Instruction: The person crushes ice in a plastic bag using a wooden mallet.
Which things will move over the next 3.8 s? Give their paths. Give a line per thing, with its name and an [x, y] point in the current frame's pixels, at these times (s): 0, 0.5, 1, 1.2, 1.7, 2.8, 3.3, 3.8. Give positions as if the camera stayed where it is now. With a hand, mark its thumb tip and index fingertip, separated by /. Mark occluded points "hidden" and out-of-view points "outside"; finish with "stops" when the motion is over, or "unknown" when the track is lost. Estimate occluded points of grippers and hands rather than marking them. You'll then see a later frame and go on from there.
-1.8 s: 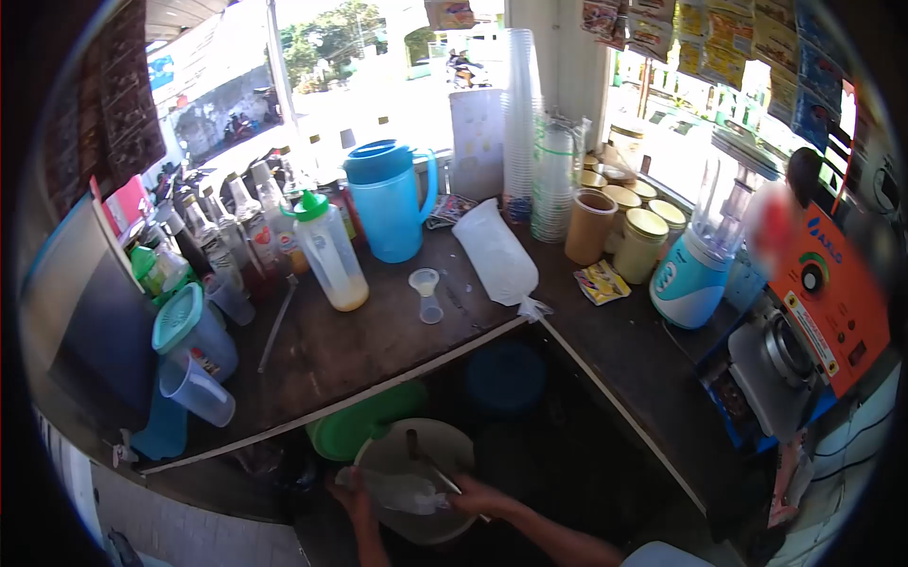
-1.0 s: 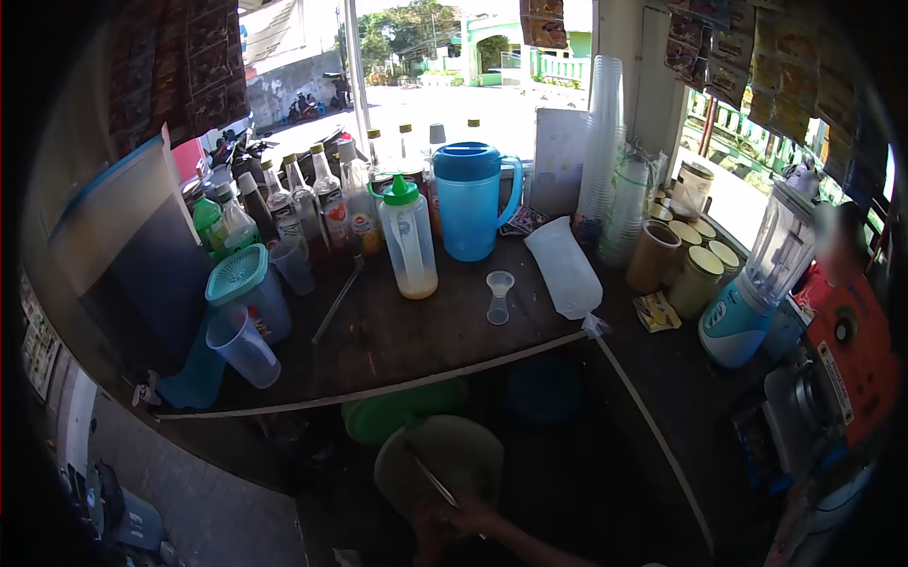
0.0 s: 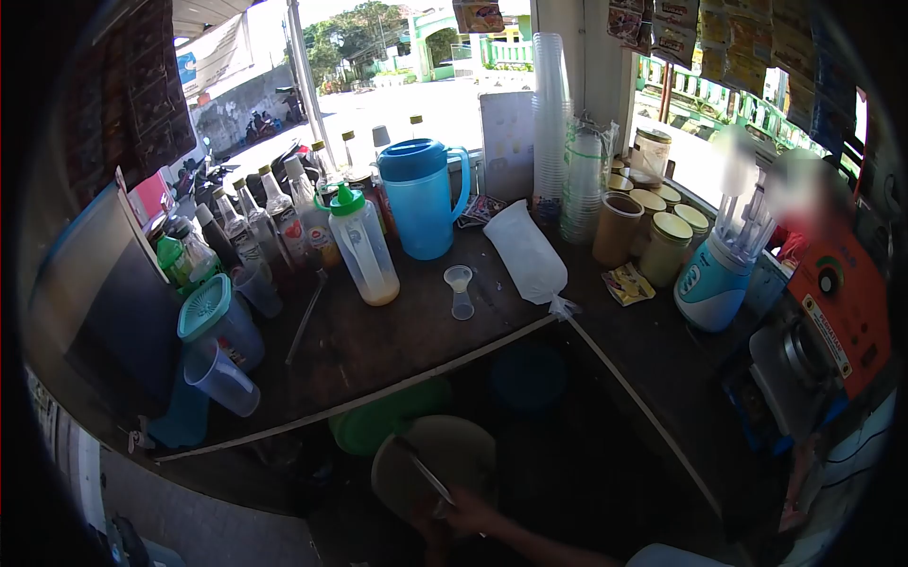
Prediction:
metal hammer: [433, 481] [415, 484] [454, 480] [497, 460] [497, 462] [510, 453] [490, 460] [553, 386]
empty clear plastic bag: hidden hidden [439, 511] [441, 477] [441, 477] [450, 492] [468, 531] [270, 321]
left hand: [381, 514]/[377, 503] [416, 478]/[419, 470] [405, 475]/[412, 470] [393, 467]/[393, 463] [392, 462]/[391, 467] [397, 477]/[398, 480] [452, 542]/[454, 523] [286, 349]/[256, 324]
right hand: [437, 509]/[430, 496] [433, 509]/[424, 493] [478, 510]/[464, 493] [510, 482]/[506, 471] [510, 488]/[508, 475] [510, 481]/[509, 468] [495, 489]/[492, 480] [536, 419]/[539, 421]

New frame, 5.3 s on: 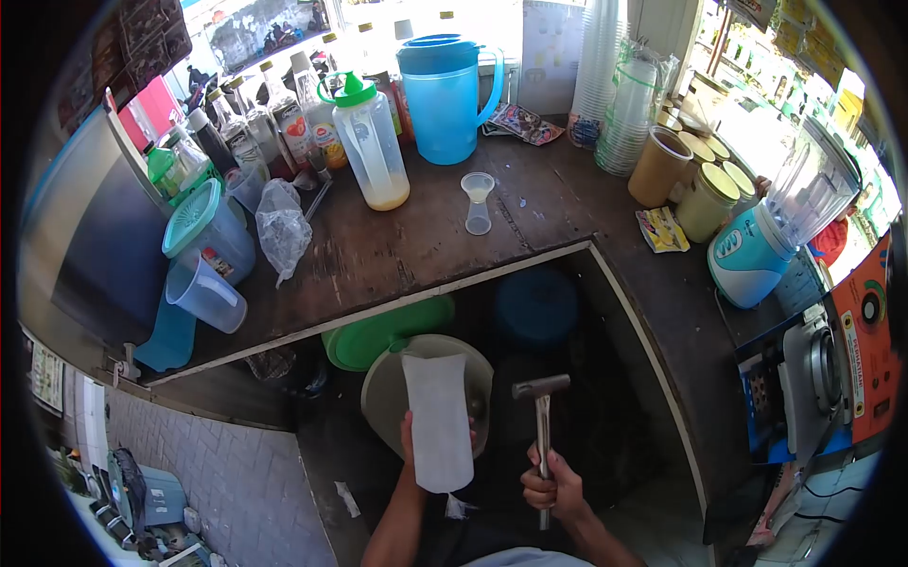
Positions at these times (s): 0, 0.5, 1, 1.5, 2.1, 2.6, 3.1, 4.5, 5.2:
metal hammer: [543, 425] [500, 429] [571, 363] [445, 447] [694, 414] [535, 370] [485, 430] [470, 418] [563, 378]
knotted plastic bag of ice: [438, 421] [409, 441] [414, 432] [420, 421] [404, 411] [416, 414] [434, 431] [439, 436] [417, 425]
left hand: [403, 411]/[458, 407] [369, 436]/[419, 426] [382, 426]/[415, 421] [373, 421]/[414, 408] [397, 414]/[390, 400] [403, 416]/[414, 403] [403, 426]/[436, 416] [424, 435]/[439, 428] [399, 421]/[416, 414]
right hand: [561, 449]/[534, 457] [510, 450]/[504, 473] [567, 406]/[550, 417] [491, 468]/[494, 470] [772, 411]/[731, 408] [555, 395]/[532, 417] [489, 446]/[489, 459] [480, 434]/[482, 450] [570, 412]/[556, 429]

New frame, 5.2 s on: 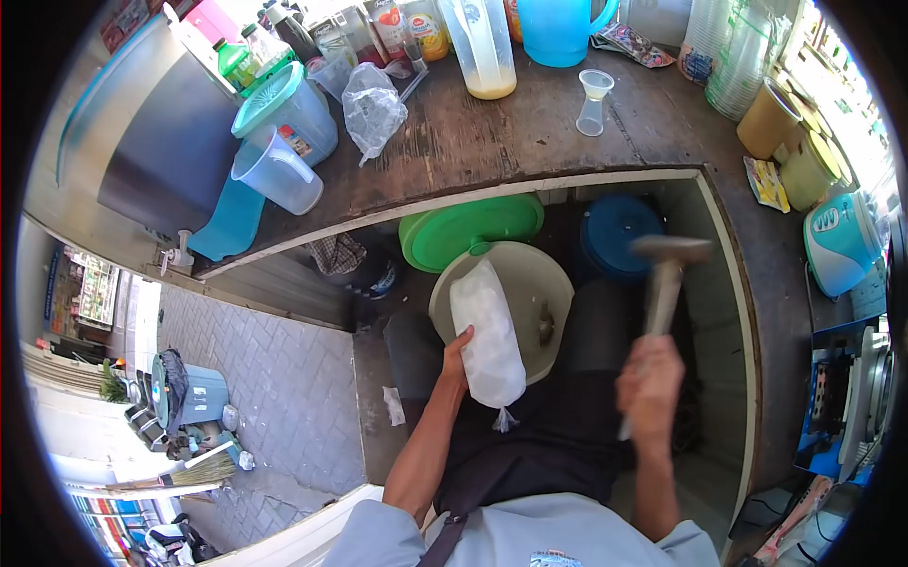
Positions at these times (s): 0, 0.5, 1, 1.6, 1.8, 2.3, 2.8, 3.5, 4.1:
metal hammer: [661, 305] [580, 354] [573, 352] [552, 347] [629, 366] [606, 335] [559, 333] [555, 325] [592, 303]
knotted plastic bag of ice: [487, 335] [479, 321] [469, 304] [474, 313] [477, 315] [476, 323] [474, 327] [466, 331] [476, 325]
left hand: [470, 326]/[488, 322] [475, 317]/[478, 302] [473, 305]/[445, 289] [491, 316]/[458, 297] [481, 314]/[457, 301] [456, 314]/[459, 307] [446, 313]/[465, 307] [439, 330]/[482, 319] [449, 319]/[489, 315]
right hand: [660, 344]/[642, 361] [586, 375]/[579, 396] [570, 384]/[572, 401] [556, 377]/[553, 395] [577, 385]/[564, 393] [583, 369]/[571, 390] [529, 369]/[555, 363] [546, 371]/[554, 385] [570, 330]/[550, 351]

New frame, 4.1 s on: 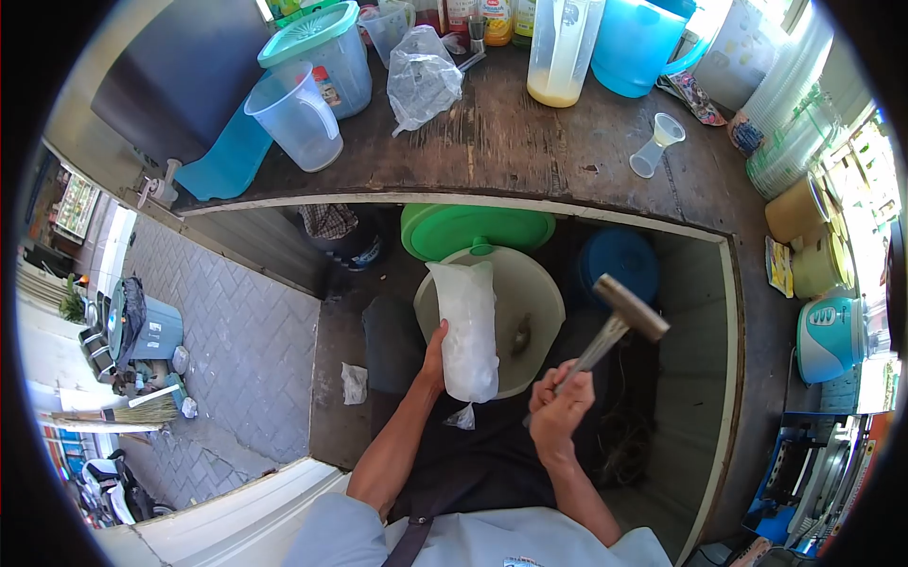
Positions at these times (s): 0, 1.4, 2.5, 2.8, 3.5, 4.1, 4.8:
metal hammer: [603, 343] [515, 316] [607, 422] [577, 350] [511, 309] [540, 352] [519, 343]
knotted plastic bag of ice: [467, 330] [473, 336] [483, 328] [491, 337] [490, 331] [485, 327] [482, 335]
left hand: [441, 319]/[481, 322] [486, 355]/[471, 329] [503, 378]/[470, 315] [505, 383]/[476, 324] [503, 373]/[475, 320] [499, 368]/[466, 314] [492, 363]/[471, 331]
right hand: [576, 365]/[549, 381] [522, 347]/[528, 356] [545, 421]/[552, 422] [559, 394]/[559, 402] [522, 341]/[530, 349] [530, 375]/[532, 384] [514, 379]/[521, 390]

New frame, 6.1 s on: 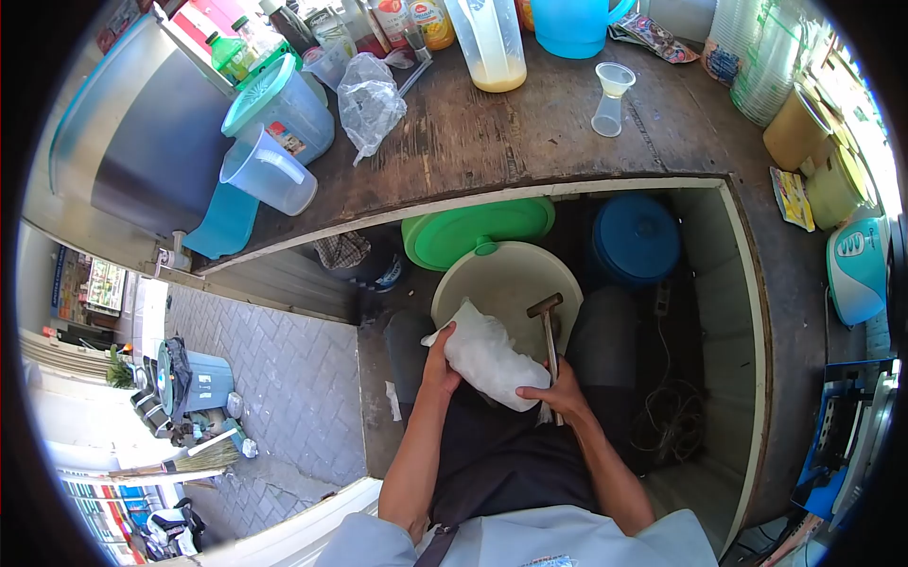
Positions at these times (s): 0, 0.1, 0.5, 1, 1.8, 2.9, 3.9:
metal hammer: [549, 342] [553, 343] [555, 344] [549, 344] [548, 348] [534, 386] [516, 383]
knotted plastic bag of ice: [490, 357] [491, 355] [489, 353] [487, 355] [489, 355] [468, 333] [478, 351]
left hand: [447, 323]/[463, 319] [452, 320]/[464, 317] [446, 317]/[460, 317] [438, 330]/[449, 324] [428, 314]/[436, 326] [444, 338]/[472, 325] [456, 329]/[479, 323]
right hand: [519, 391]/[541, 362] [521, 386]/[540, 362] [528, 376]/[537, 364] [526, 379]/[534, 365] [531, 373]/[537, 366] [551, 411]/[545, 432] [516, 415]/[528, 421]

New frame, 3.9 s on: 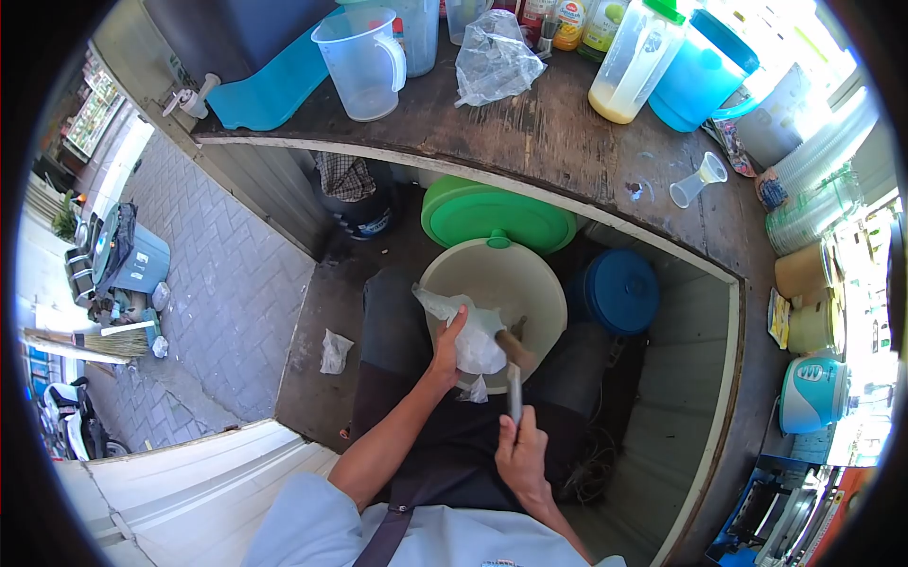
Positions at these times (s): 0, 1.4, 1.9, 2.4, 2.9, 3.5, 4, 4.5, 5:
metal hammer: [514, 383] [521, 379] [542, 381] [537, 344] [531, 340] [540, 313] [549, 313] [541, 326] [558, 315]
knotted plastic bag of ice: [471, 337] [470, 345] [474, 335] [476, 346] [496, 361] [513, 344] [528, 354] [504, 337] [520, 323]
left hand: [462, 308]/[479, 311] [458, 312]/[479, 318] [455, 311]/[483, 306] [479, 309]/[492, 322] [502, 337]/[503, 334] [460, 331]/[464, 330] [481, 291]/[502, 314] [476, 286]/[474, 288] [483, 271]/[482, 272]
right hand: [506, 413]/[512, 423] [517, 410]/[510, 427] [531, 408]/[513, 424] [494, 377]/[519, 379] [498, 365]/[523, 366] [509, 351]/[517, 342] [543, 371]/[542, 351] [532, 373]/[531, 356] [536, 365]/[540, 343]

